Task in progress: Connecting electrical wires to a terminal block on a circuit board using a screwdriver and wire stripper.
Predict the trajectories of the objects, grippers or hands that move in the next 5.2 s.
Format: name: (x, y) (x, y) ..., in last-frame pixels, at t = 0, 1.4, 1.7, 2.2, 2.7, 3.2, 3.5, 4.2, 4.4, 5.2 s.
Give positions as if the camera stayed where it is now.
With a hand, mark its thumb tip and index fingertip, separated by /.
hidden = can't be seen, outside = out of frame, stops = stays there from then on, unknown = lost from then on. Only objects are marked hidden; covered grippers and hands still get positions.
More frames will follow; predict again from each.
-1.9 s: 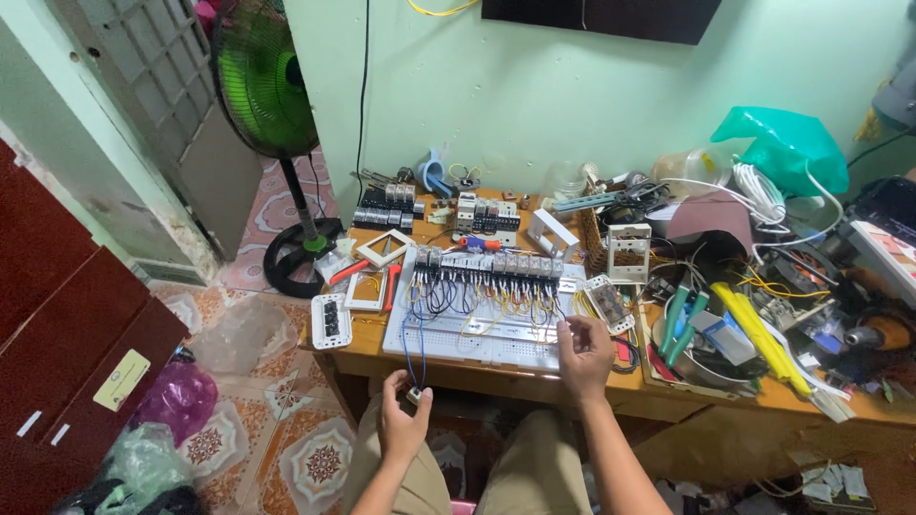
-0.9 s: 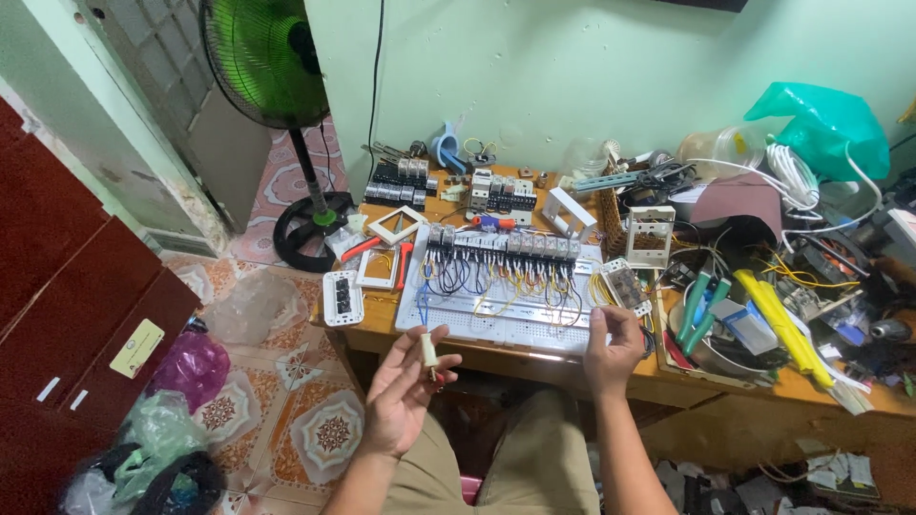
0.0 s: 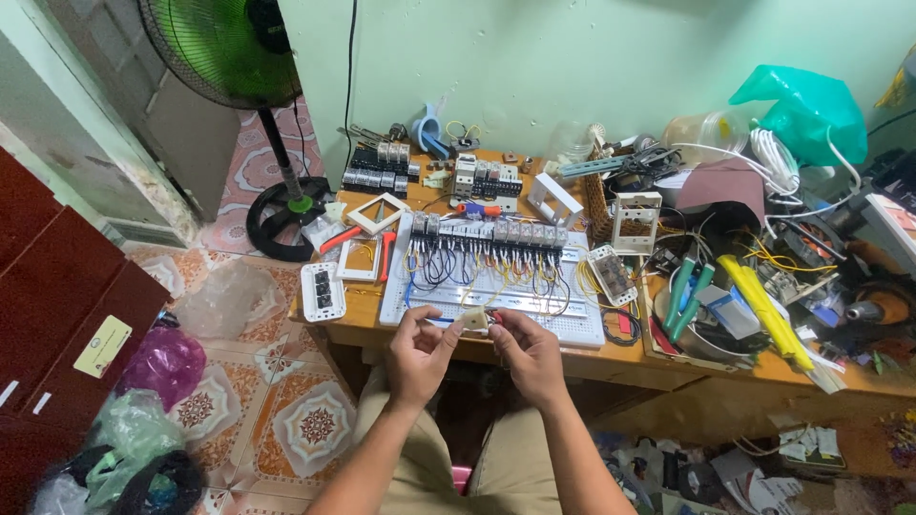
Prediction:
cream connector with blue wires: (474, 320) (476, 287) (476, 286) (477, 285) (473, 282) (479, 283) (475, 282) (478, 283) (474, 282) (456, 276)
small red part with yellow wires: (495, 318) (496, 297) (497, 294) (494, 295) (494, 291) (498, 288) (493, 284) hidden hidden (560, 280)
left hand: (459, 325)/(438, 317) (472, 293)/(467, 281) (477, 293)/(471, 280) (476, 291)/(471, 281) (471, 289)/(463, 281) (471, 290)/(462, 283) (466, 287)/(458, 282) (476, 291)/(465, 285) (481, 284)/(474, 277) (466, 280)/(460, 269)
right hand: (494, 329)/(493, 314) (495, 286)/(493, 276) (492, 285)/(487, 277) (492, 284)/(487, 279) (501, 282)/(497, 279) (492, 285)/(496, 265) (491, 284)/(491, 278) (492, 283)/(491, 287) (489, 285)/(489, 288) (567, 280)/(562, 275)

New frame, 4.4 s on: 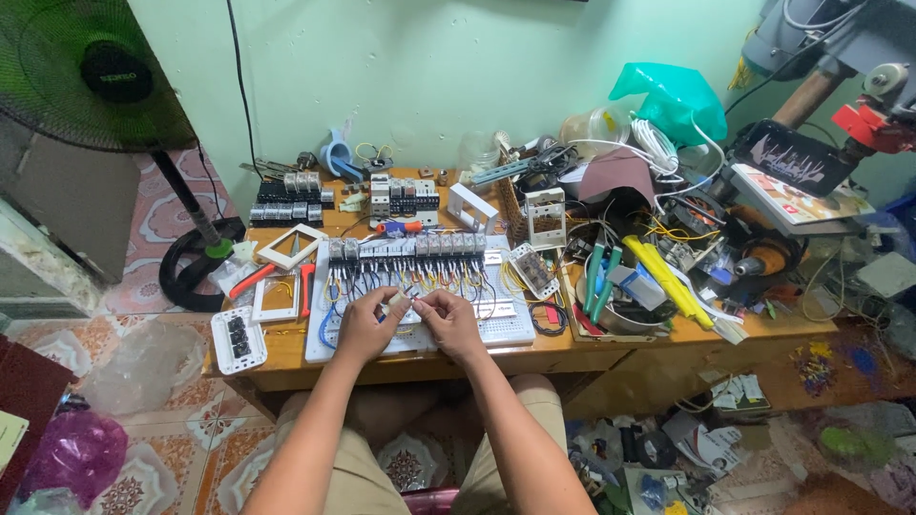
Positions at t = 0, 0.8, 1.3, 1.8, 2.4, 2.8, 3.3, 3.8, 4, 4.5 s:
cream connector with blue wires: (398, 300) (378, 297) (400, 301) (376, 292) (397, 306) (399, 305) (390, 302) (391, 303) (388, 299) (393, 294)
small red part with yellow wires: hidden (480, 283) (274, 282) (277, 289) (280, 296) stops
left hand: (406, 301)/(400, 295) (390, 300)/(382, 289) (402, 313)/(397, 302) (376, 302)/(370, 284) (400, 305)/(397, 297) (404, 311)/(398, 296) (394, 300)/(391, 303) (397, 311)/(387, 305) (396, 304)/(388, 302) (397, 298)/(395, 296)
right hand: (414, 300)/(415, 303) (485, 283)/(481, 279) (272, 289)/(269, 278) (255, 291)/(247, 276) (413, 298)/(408, 289) (414, 302)/(411, 291) (426, 306)/(424, 287) (516, 294)/(515, 281) (448, 253)/(451, 239) (410, 227)/(406, 224)

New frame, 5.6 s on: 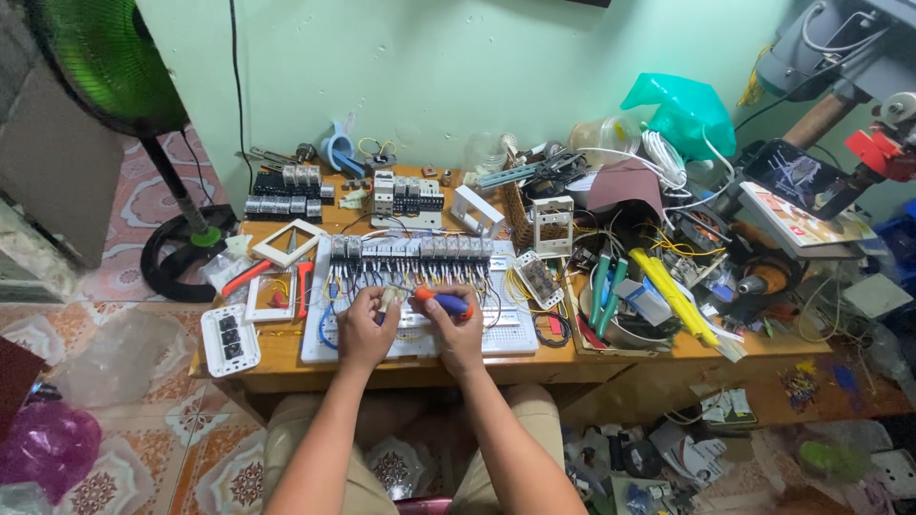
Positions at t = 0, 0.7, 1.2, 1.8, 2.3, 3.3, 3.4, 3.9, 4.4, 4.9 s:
right hand: (429, 296)/(439, 292) (430, 301)/(442, 296) (429, 304)/(442, 294) (430, 305)/(445, 296) (450, 288)/(452, 289) (447, 296)/(456, 284) (452, 290)/(453, 287) (446, 295)/(449, 287) (456, 288)/(456, 283) (449, 295)/(457, 286)

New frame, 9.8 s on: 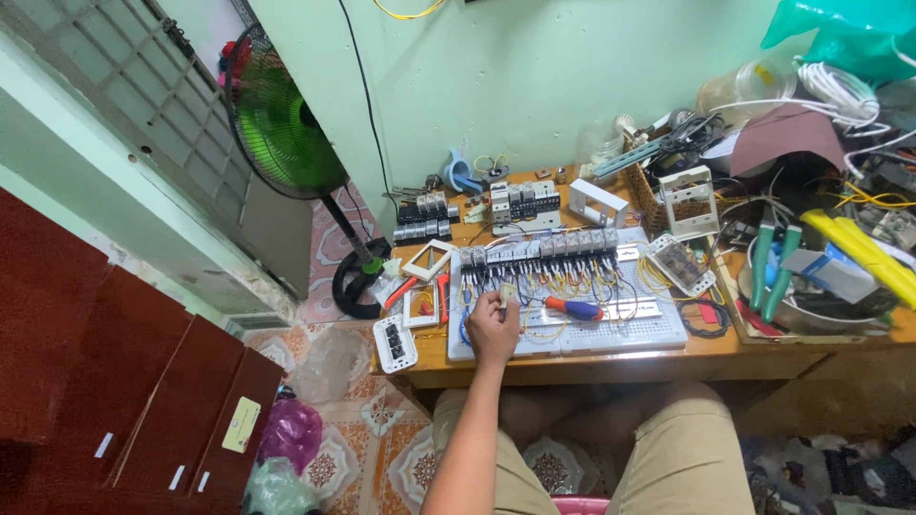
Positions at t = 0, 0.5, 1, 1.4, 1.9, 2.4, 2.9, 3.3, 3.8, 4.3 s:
cream connector with blue wires: (507, 293) (505, 294) (506, 296) (505, 297) (507, 297) (521, 307) (529, 318) stops
orange and blue screwdriver: (571, 308) (571, 308) (571, 308) (571, 308) (569, 310) (574, 301) (552, 370) (557, 398) (540, 443) (508, 461)
left hand: (508, 301)/(506, 297) (509, 304)/(506, 300) (507, 305)/(504, 301) (505, 305)/(500, 303) (508, 304)/(501, 304) (525, 311)/(515, 306) (533, 328)/(538, 318) (534, 372)/(549, 382) (505, 404)/(524, 428) (465, 436)/(490, 452)

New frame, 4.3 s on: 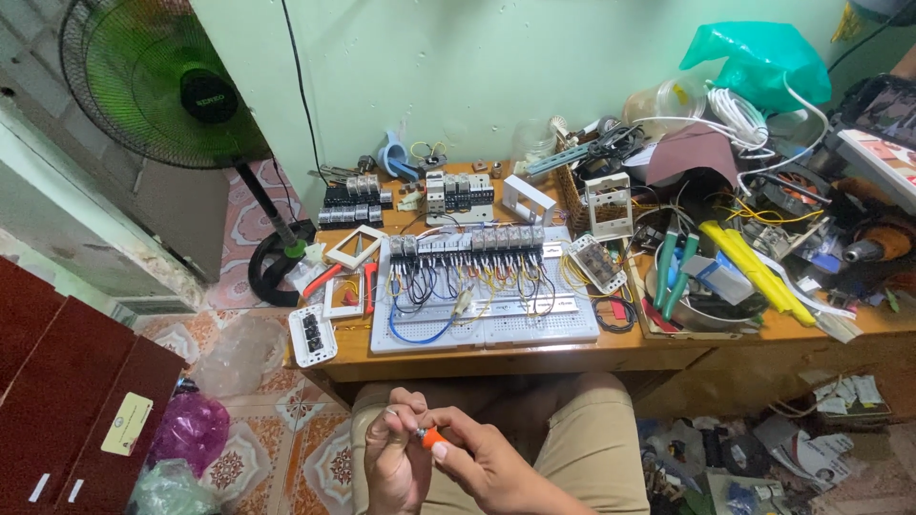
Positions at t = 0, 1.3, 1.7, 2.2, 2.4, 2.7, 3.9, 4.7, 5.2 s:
orange and blue screwdriver: (435, 441) (512, 423) (453, 435) (473, 474) (458, 462) (455, 403) (476, 375) (479, 387) (468, 410)
yellow-handled wire stripper: (751, 266) (751, 266) (751, 266) (746, 249) (754, 253) (721, 323) (558, 381) (574, 391) (608, 399)
left hand: (393, 417)/(418, 433) (491, 422)/(505, 406) (430, 408)/(453, 402) (480, 453)/(491, 439) (463, 439)/(466, 432) (461, 387)/(462, 376) (494, 373)/(496, 357) (499, 386)/(501, 378) (483, 406)/(488, 379)
right hand: (436, 446)/(418, 431) (512, 430)/(498, 407) (631, 316)/(648, 303) (731, 271)/(769, 238) (759, 290)/(782, 263) (688, 338)/(679, 323) (556, 394)/(539, 354) (556, 395)/(543, 364) (606, 414)/(571, 364)

